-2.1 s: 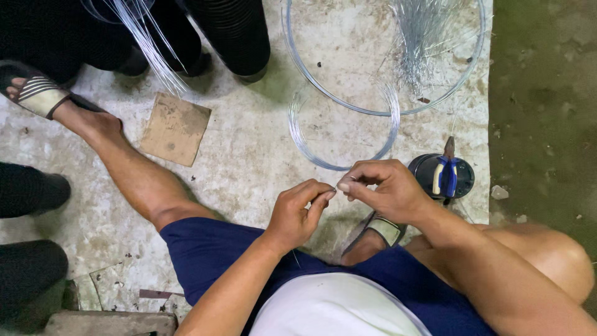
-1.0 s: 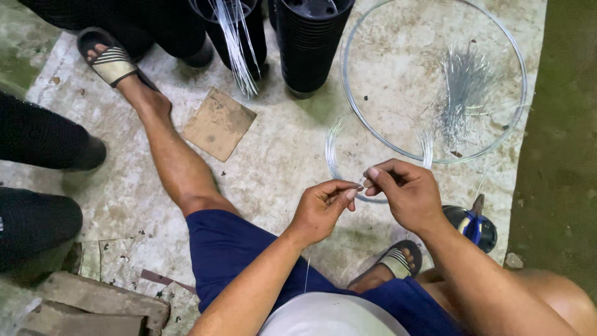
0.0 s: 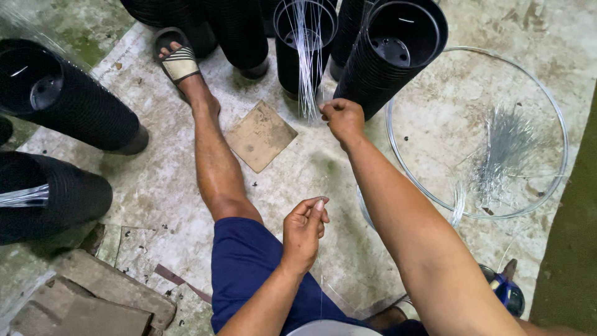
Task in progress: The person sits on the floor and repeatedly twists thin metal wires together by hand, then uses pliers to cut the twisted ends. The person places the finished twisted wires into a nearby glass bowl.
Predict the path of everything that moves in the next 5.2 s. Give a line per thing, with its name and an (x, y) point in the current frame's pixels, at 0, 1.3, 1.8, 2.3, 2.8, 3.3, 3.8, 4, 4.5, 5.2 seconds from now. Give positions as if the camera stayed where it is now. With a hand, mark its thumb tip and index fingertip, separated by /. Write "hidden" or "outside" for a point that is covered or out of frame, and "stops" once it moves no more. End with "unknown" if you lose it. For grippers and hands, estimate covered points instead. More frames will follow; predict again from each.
thin metal wire with looped end: (323, 205) (418, 232) (421, 242) (427, 244) (422, 250) (426, 260) (426, 264) (427, 263) (435, 263) (432, 281)
left hand: (320, 205)/(328, 200) (419, 235)/(419, 236) (421, 245)/(423, 248) (428, 252)/(435, 244) (421, 259)/(422, 252) (428, 269)/(430, 262) (416, 271)/(423, 266) (417, 271)/(420, 270) (424, 263)/(426, 264) (423, 288)/(426, 283)
right hand: (322, 105)/(322, 107) (439, 237)/(436, 235) (436, 238)/(428, 231) (442, 237)/(435, 237) (445, 252)/(434, 245) (445, 254)/(440, 252) (445, 268)/(444, 264) (446, 275)/(447, 268) (444, 279)/(454, 276) (442, 276)/(438, 274)

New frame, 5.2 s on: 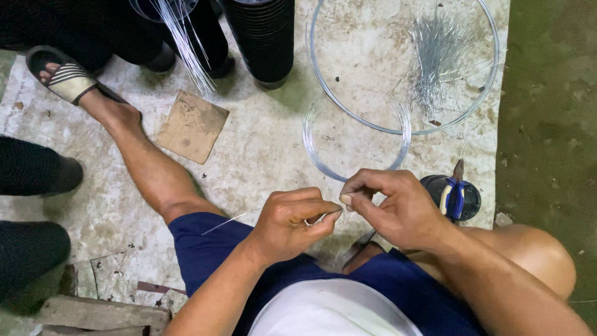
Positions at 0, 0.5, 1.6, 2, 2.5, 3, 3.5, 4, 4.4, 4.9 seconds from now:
thin metal wire with looped end: (341, 207) (338, 195) (337, 192) (336, 189) (337, 190) (344, 207) (339, 200) (333, 185) (332, 189) (330, 191)
left hand: (334, 217)/(335, 211) (330, 206)/(333, 202) (330, 203)/(330, 193) (328, 200)/(330, 187) (332, 198)/(333, 188) (336, 218)/(340, 208) (332, 209)/(334, 199) (325, 192)/(327, 184) (326, 193)/(326, 187) (326, 200)/(326, 195)
right hand: (350, 200)/(348, 199) (348, 195)/(343, 192) (345, 200)/(343, 197) (347, 201)/(342, 198) (347, 198)/(349, 192) (351, 202)/(351, 202) (345, 202)/(342, 202) (342, 191)/(336, 193) (341, 195)/(344, 190) (338, 197)/(339, 189)

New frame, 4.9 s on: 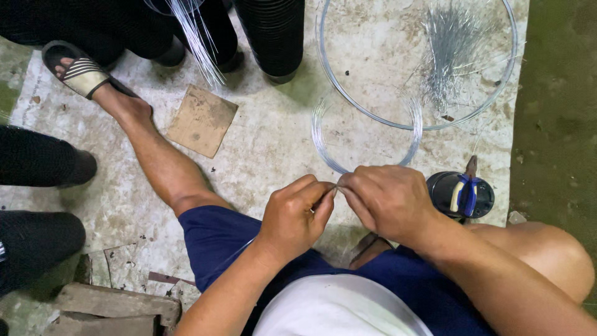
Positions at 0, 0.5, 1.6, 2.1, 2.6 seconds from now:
thin metal wire with looped end: (337, 187) (341, 203) (338, 186) (335, 186) (337, 196)
left hand: (333, 196)/(332, 190) (334, 210)/(335, 203) (332, 192)/(334, 186) (327, 193)/(329, 186) (333, 202)/(333, 202)
right hand: (344, 192)/(346, 184) (351, 199)/(349, 203) (348, 189)/(344, 191) (347, 196)/(343, 198) (349, 205)/(349, 189)

